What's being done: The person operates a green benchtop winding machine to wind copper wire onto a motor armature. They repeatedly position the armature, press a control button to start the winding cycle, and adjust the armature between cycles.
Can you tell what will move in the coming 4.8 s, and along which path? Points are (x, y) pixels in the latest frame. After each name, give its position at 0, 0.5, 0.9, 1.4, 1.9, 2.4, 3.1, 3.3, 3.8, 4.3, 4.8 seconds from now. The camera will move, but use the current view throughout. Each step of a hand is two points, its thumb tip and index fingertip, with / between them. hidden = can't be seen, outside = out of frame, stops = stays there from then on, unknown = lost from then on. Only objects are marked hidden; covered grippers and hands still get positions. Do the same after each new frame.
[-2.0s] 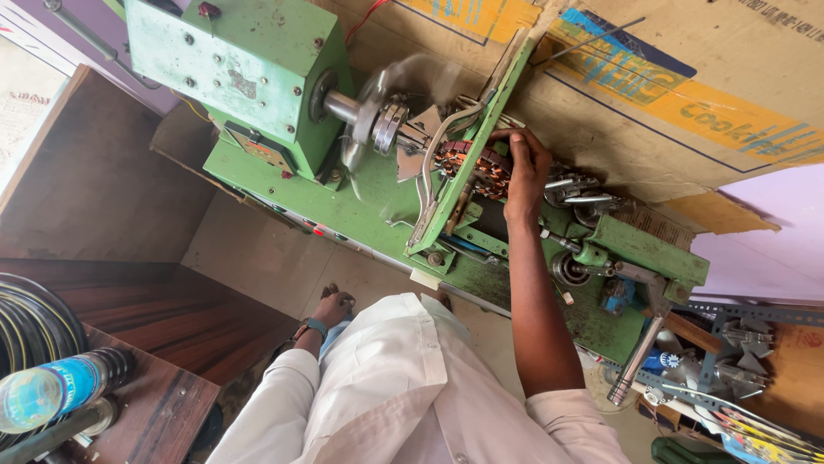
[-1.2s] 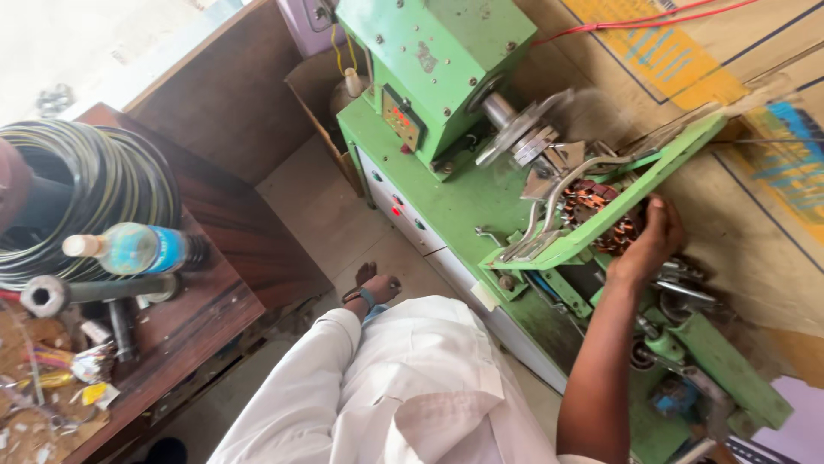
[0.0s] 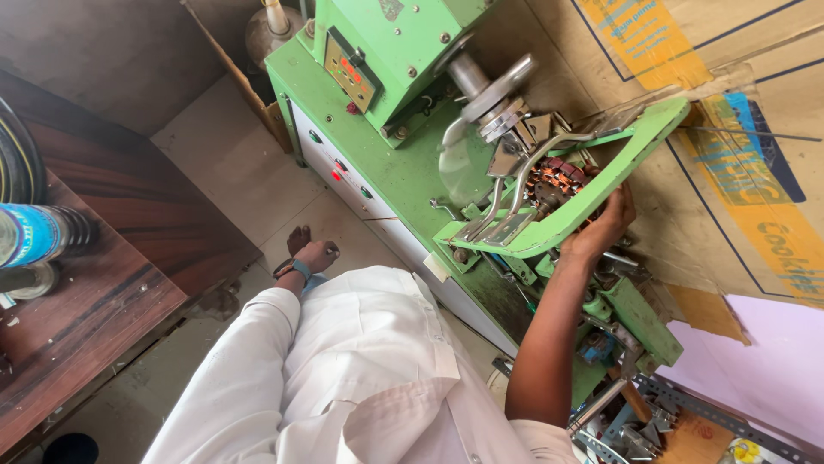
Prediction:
copper-wound motor armature: (564, 191) (562, 189) (560, 198) (560, 198) (560, 198) (560, 198) (560, 198) (560, 198) (573, 202) (577, 204) (572, 197)
steel lever handle: (597, 405) (597, 405) (597, 405) (597, 405) (594, 404) (627, 420) (668, 420) (668, 420) hidden hidden hidden
bent metal winding flyer arm: (463, 126) (463, 126) (463, 126) (463, 126) (463, 126) (462, 126) (459, 130) (462, 131) (448, 136) stops
left hand: (345, 252)/(342, 249) (332, 173)/(343, 174) (278, 123)/(289, 122) (469, 129)/(469, 129) (506, 208)/(486, 198) (445, 262)/(478, 219) (457, 265)/(478, 222) (464, 269)/(486, 224) (479, 275)/(487, 233) (480, 278)/(496, 228) (470, 270)/(489, 229)
right hand: (617, 182)/(603, 170) (620, 183)/(602, 173) (694, 276)/(695, 278) (645, 457)/(647, 453) (598, 423)/(584, 427) (664, 456)/(645, 461) (774, 357)/(787, 360) (599, 215)/(610, 195) (575, 209)/(598, 186) (582, 205)/(608, 183) (573, 200)/(599, 182)

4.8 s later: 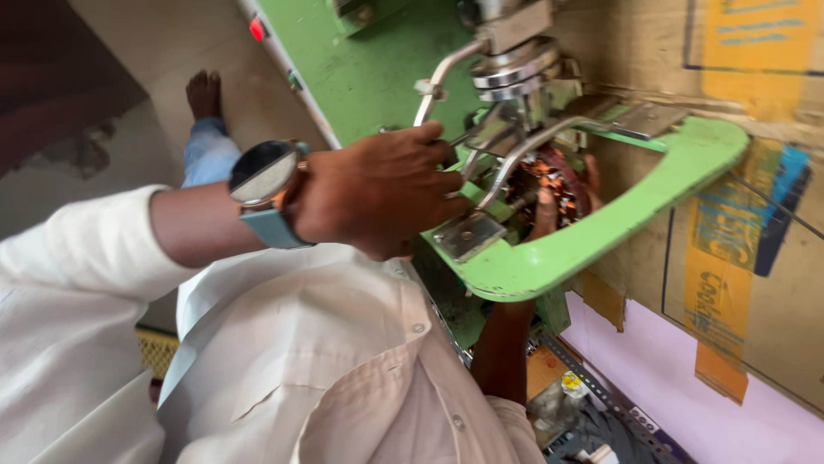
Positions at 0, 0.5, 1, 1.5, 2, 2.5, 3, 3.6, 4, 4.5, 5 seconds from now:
copper-wound motor armature: (551, 188) (549, 182) (547, 187) (547, 187) (547, 187) (544, 183) (542, 177) (538, 169) stops
steel lever handle: hidden hidden hidden (487, 359) (481, 365) (473, 374) (462, 386) (462, 386) (462, 386) (462, 386) hidden
bent metal winding flyer arm: (438, 77) (438, 82) (439, 77) (439, 71) (429, 65) (429, 65) (461, 49) stops
left hand: (407, 245)/(444, 198) (405, 232)/(435, 192) (423, 204)/(438, 183) (415, 202)/(433, 192) (411, 165)/(441, 157) (416, 161)/(439, 152) (396, 145)/(431, 129) (262, 49)/(257, 33) (261, 46)/(240, 0) (225, 83)/(227, 81) (262, 135)/(261, 128)
right hand: (548, 187)/(583, 171) (550, 180)/(574, 156) (579, 334)/(587, 338) (472, 368)/(463, 360) (576, 283)/(596, 275) (565, 159)/(563, 134) (562, 160)/(563, 125) (583, 144)/(558, 117) (584, 135)/(559, 117) (593, 140)/(564, 116) (567, 147)/(562, 123)

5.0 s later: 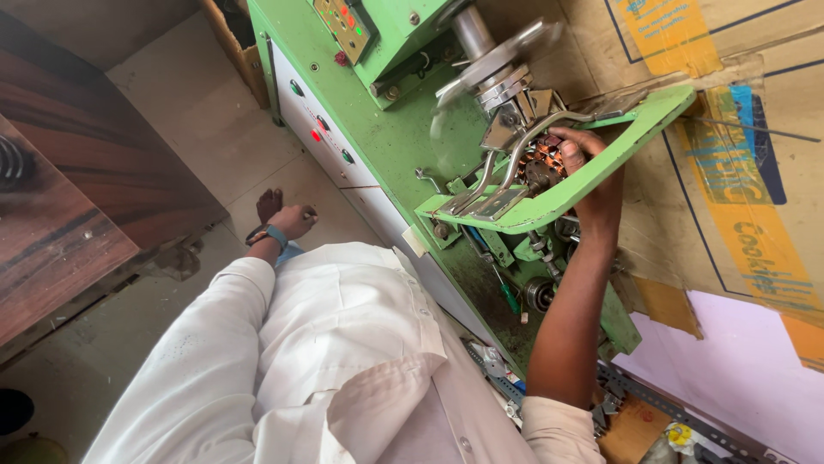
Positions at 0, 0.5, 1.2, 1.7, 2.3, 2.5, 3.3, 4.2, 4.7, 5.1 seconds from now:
left hand: (322, 217)/(320, 213) (316, 200)/(310, 207) (303, 194)/(304, 206) (298, 199)/(302, 213) (306, 201)/(297, 214) (307, 202)/(304, 214) (313, 202)/(316, 218) (327, 205)/(323, 224) stops
right hand: (565, 143)/(558, 132) (532, 163)/(566, 135) (527, 154)/(542, 151) (528, 154)/(543, 151) (529, 161)/(552, 152) (532, 163)/(558, 157) (542, 153)/(564, 153) (529, 158)/(554, 147) stops

